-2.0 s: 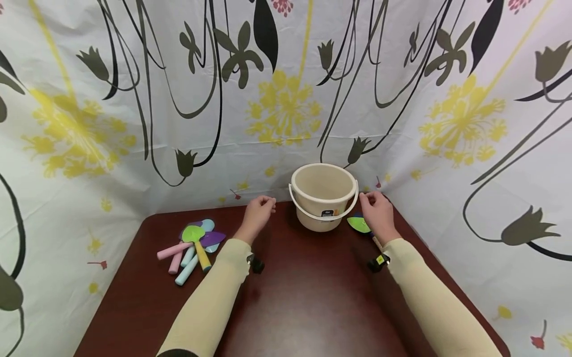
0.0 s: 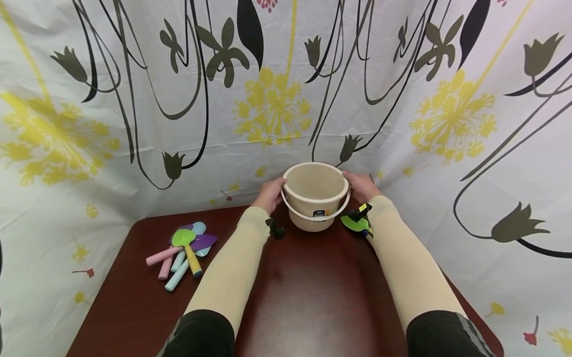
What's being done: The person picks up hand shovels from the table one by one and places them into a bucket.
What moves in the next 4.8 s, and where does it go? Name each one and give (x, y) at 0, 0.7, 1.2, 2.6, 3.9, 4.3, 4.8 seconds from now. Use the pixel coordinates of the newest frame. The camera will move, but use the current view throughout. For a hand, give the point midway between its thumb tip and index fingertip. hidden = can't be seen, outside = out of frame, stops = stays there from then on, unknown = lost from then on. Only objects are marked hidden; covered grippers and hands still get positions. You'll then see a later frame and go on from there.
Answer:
cream plastic bucket: (315, 196) (307, 197) (294, 205) (269, 227) stops
left hand: (293, 181) (283, 183) (268, 189) (240, 211) (240, 217) stops
right hand: (345, 174) (339, 177) (327, 184) (305, 206) (307, 209) (312, 208) (338, 212)

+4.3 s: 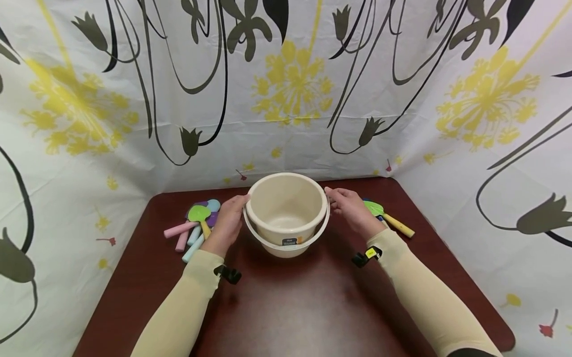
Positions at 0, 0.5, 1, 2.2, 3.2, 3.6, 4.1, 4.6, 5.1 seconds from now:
green shovel with yellow handle: (386, 216) (386, 216) (386, 216) (386, 216) (381, 214) (381, 213) (380, 212) (380, 208) (380, 206)
right hand: (330, 193) (356, 198) (392, 204) (403, 219) (401, 224) (400, 224) (401, 221) (401, 216) (401, 211)

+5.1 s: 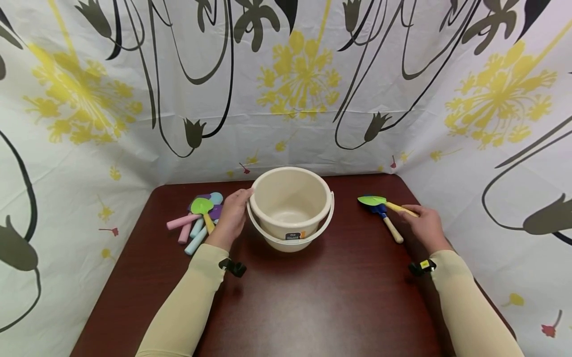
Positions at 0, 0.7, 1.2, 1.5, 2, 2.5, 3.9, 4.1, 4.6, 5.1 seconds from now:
green shovel with yellow handle: (387, 203) (385, 199) (381, 188) (377, 181) (374, 173) (361, 172) (324, 181) (320, 183) (310, 187) (301, 191)
right hand: (406, 209) (405, 202) (402, 192) (400, 185) (396, 177) (384, 176) (347, 181) (342, 184) (331, 187) (321, 189)

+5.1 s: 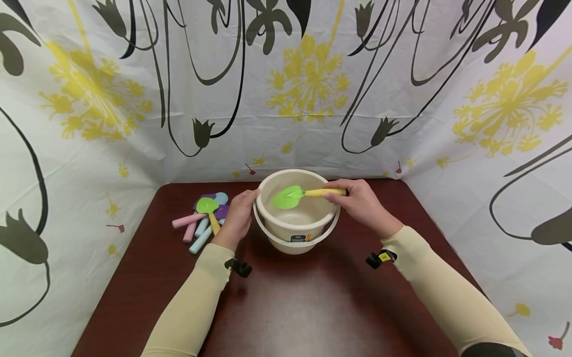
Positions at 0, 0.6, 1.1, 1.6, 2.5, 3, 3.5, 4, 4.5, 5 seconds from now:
green shovel with yellow handle: (308, 193) (299, 199) (295, 206) (294, 209) (294, 214) (295, 216) (299, 217) (301, 218) (300, 217) (306, 221)
right hand: (328, 192) (316, 197) (309, 202) (304, 205) (302, 212) (306, 214) (312, 215) (313, 217) (316, 216) (317, 217)

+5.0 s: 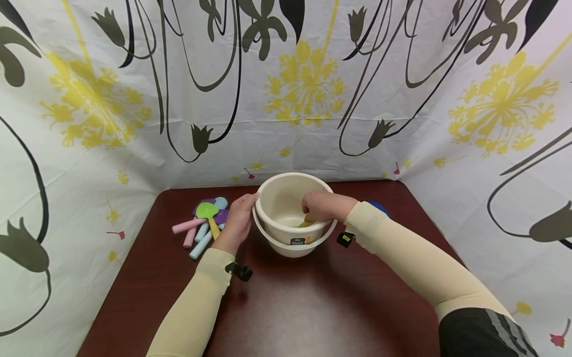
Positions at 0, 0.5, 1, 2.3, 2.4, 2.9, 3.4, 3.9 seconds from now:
blue shovel with wooden handle: (380, 207) (380, 207) (380, 207) (380, 207) (380, 207) (386, 222) stops
right hand: (316, 219) (313, 218) (325, 196) (400, 222) (400, 223) (400, 234) stops

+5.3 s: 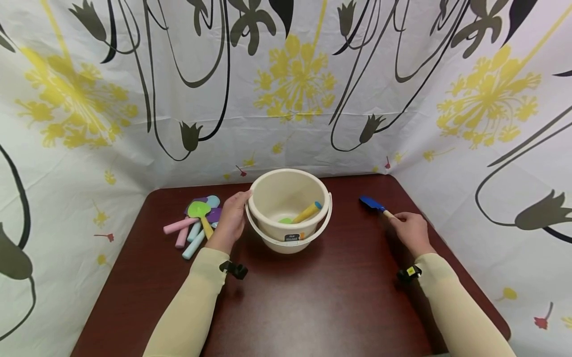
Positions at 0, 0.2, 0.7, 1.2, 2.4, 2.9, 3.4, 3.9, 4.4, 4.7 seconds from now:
blue shovel with wooden handle: (382, 209) (382, 209) (380, 208) (380, 203) (364, 178) (351, 175) (336, 178) (321, 183) (311, 189) (305, 192)
right hand: (396, 218) (397, 216) (395, 213) (397, 208) (381, 183) (371, 180) (355, 182) (340, 185) (331, 189) (324, 190)

